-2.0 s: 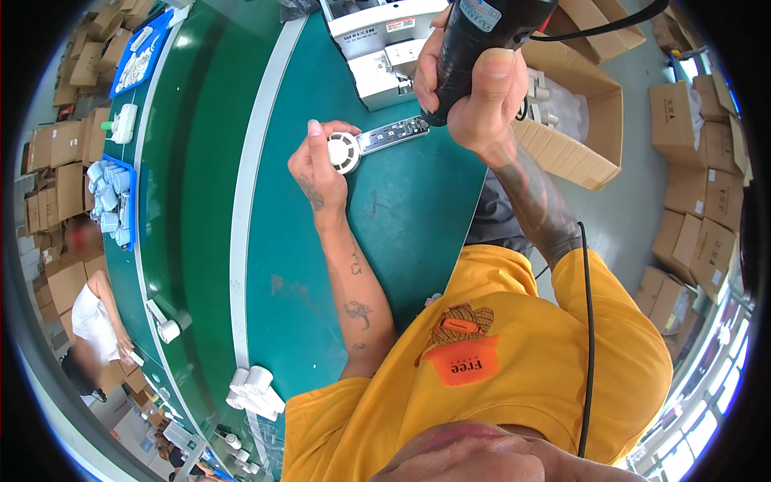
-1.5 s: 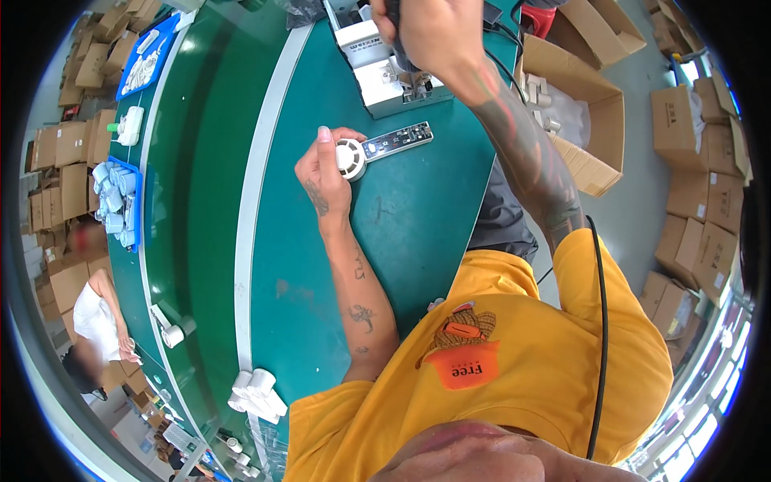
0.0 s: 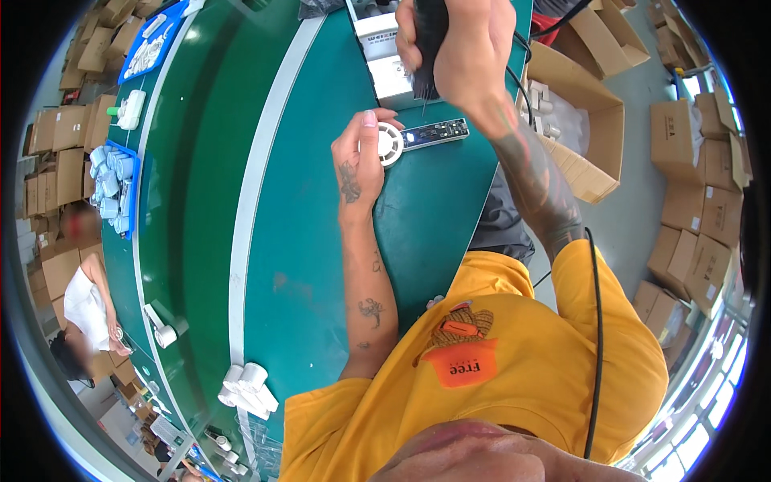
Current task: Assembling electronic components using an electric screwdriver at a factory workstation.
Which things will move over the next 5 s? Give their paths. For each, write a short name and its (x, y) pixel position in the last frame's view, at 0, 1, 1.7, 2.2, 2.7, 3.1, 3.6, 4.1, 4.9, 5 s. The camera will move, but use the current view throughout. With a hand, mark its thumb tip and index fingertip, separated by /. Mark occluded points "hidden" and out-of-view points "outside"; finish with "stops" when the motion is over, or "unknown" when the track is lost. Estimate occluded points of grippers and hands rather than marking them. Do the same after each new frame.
black electric screwdriver: (430, 30) (396, 36) (433, 25) (401, 51) (410, 50) (417, 49) (447, 56) (503, 104) (493, 99) (496, 101)
white hair dryer body with exposed circuit board: (412, 137) (403, 143) (414, 140) (406, 142) (406, 143) (406, 143) (398, 146) (413, 147) (167, 193) (163, 210)
left hand: (370, 112)/(394, 120) (371, 115)/(388, 115) (378, 114)/(398, 117) (378, 116)/(392, 118) (378, 116)/(394, 121) (378, 115)/(390, 133) (376, 116)/(389, 131) (401, 140)/(400, 129) (152, 198)/(134, 200) (148, 161)/(129, 156)
right hand: outside (396, 28)/(375, 21) outside (390, 9)/(380, 20) unknown

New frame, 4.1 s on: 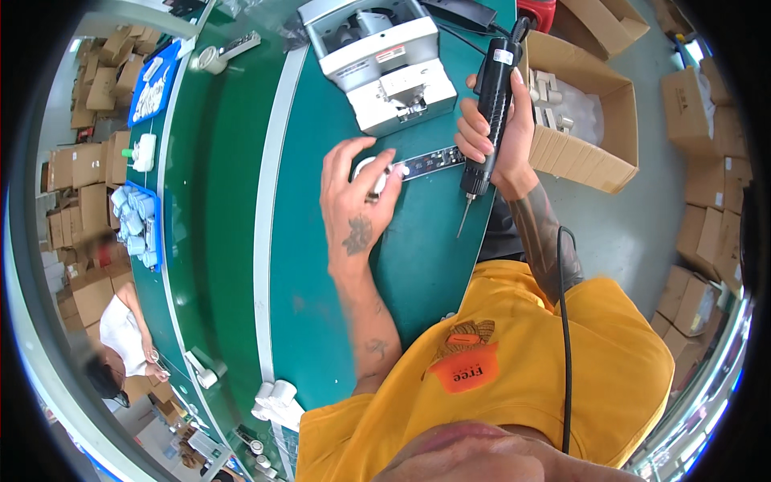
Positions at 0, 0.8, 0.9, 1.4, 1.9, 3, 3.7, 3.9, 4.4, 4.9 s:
black electric screwdriver: (492, 111) (481, 107) (485, 108) (480, 109) (482, 109) (455, 57) (503, 83) (501, 90) (506, 48) (552, 89)
white hair dryer body with exposed circuit board: (407, 169) (184, 239) (186, 290) stops
white hair dryer body with exposed circuit board: (223, 54) (223, 54) (223, 54) (209, 81) (301, 218) (385, 179) (386, 181) (384, 180) (377, 185) (372, 174)
left hand: (389, 167)/(387, 156) (172, 236)/(156, 239) (163, 202)/(145, 199) (214, 93)/(187, 92) (298, 229)/(266, 209) (402, 187)/(349, 166) (401, 191)/(350, 168) (400, 190)/(348, 167) (390, 187)/(344, 172) (373, 174)/(334, 165)
right hand: (517, 71)/(468, 84) (504, 66)/(460, 80) (504, 67)/(460, 83) (506, 68)/(463, 80) (507, 67)/(462, 79) (505, 41)/(431, 24) (528, 119)/(463, 40) (526, 150)/(465, 48) (670, 72)/outside (639, 104)/(536, 70)

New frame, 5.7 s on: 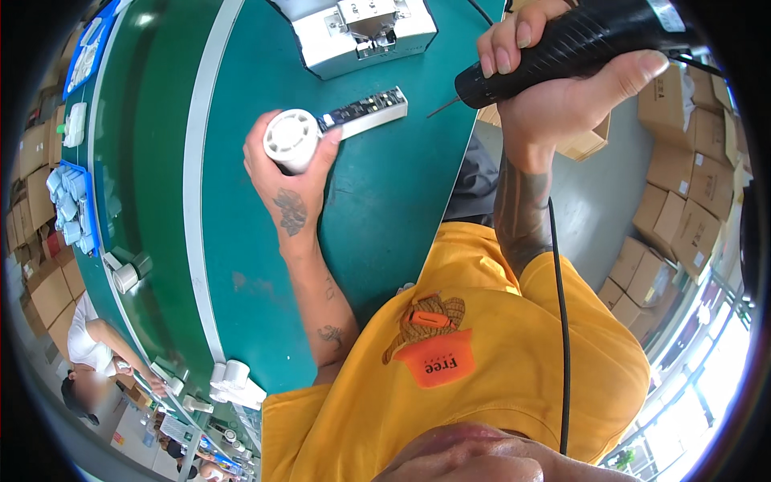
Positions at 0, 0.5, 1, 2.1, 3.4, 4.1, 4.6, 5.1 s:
black electric screwdriver: (566, 46) outside (411, 10) (449, 17) (329, 58) (363, 47) (364, 16) outside
white hair dryer body with exposed circuit board: (324, 128) (343, 121) hidden (355, 114) (376, 111) stops
left hand: (335, 131)/(281, 115) (354, 135)/(297, 105) unknown

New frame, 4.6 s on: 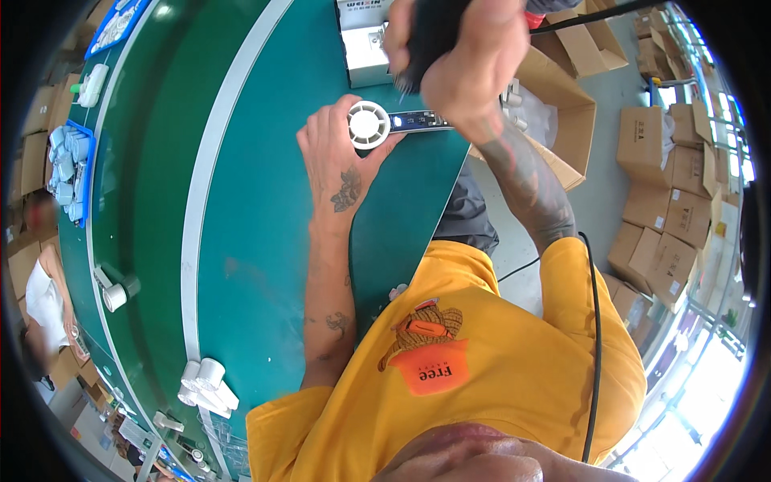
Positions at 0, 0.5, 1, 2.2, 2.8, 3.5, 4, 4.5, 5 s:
black electric screwdriver: (434, 30) (432, 16) (438, 53) (406, 140) (418, 139) stops
white hair dryer body with exposed circuit board: (393, 123) (394, 123) (393, 127) (363, 48) (445, 62) outside outside outside outside
left hand: (401, 138)/(360, 103) (400, 138)/(359, 102) (405, 140)/(364, 102) (348, 53)/(295, 40) (458, 76)/(354, 10) outside outside outside outside
right hand: outside outside (531, 35)/outside (391, 150)/(400, 131) (406, 159)/(413, 173) (385, 187)/(405, 195) (388, 187)/(408, 195) (393, 184)/(409, 192) (396, 181)/(406, 185)

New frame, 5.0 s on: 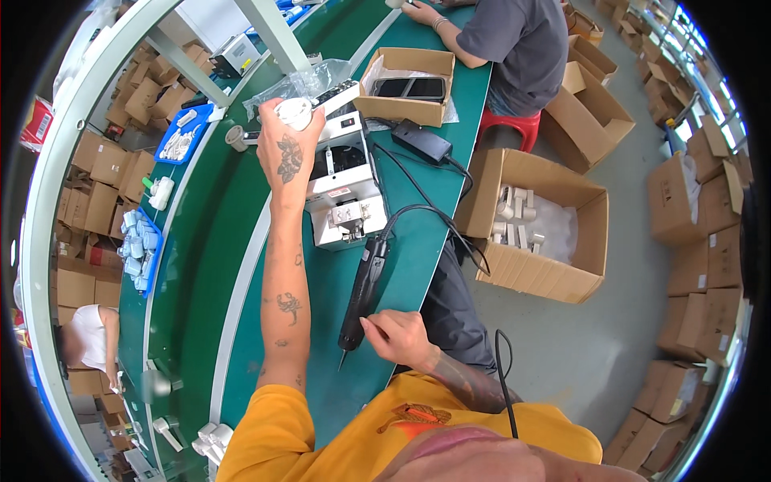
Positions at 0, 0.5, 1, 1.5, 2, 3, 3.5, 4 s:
white hair dryer body with exposed circuit board: (313, 108) (319, 107) (308, 108) (317, 109) (320, 106) (321, 106) (330, 86) hidden
left hand: (323, 109)/(282, 102) (326, 109)/(293, 97) (317, 116)/(287, 102) (330, 126)/(293, 104) (333, 126)/(299, 105) (337, 123)/(303, 103) (352, 102)/(316, 83) (363, 114)/(346, 100)
right hand: (364, 322)/(372, 326) (361, 329)/(374, 332) (417, 161)/(408, 131) (369, 88)/(360, 73) (368, 89)/(360, 77) (391, 263)/(378, 252) stops

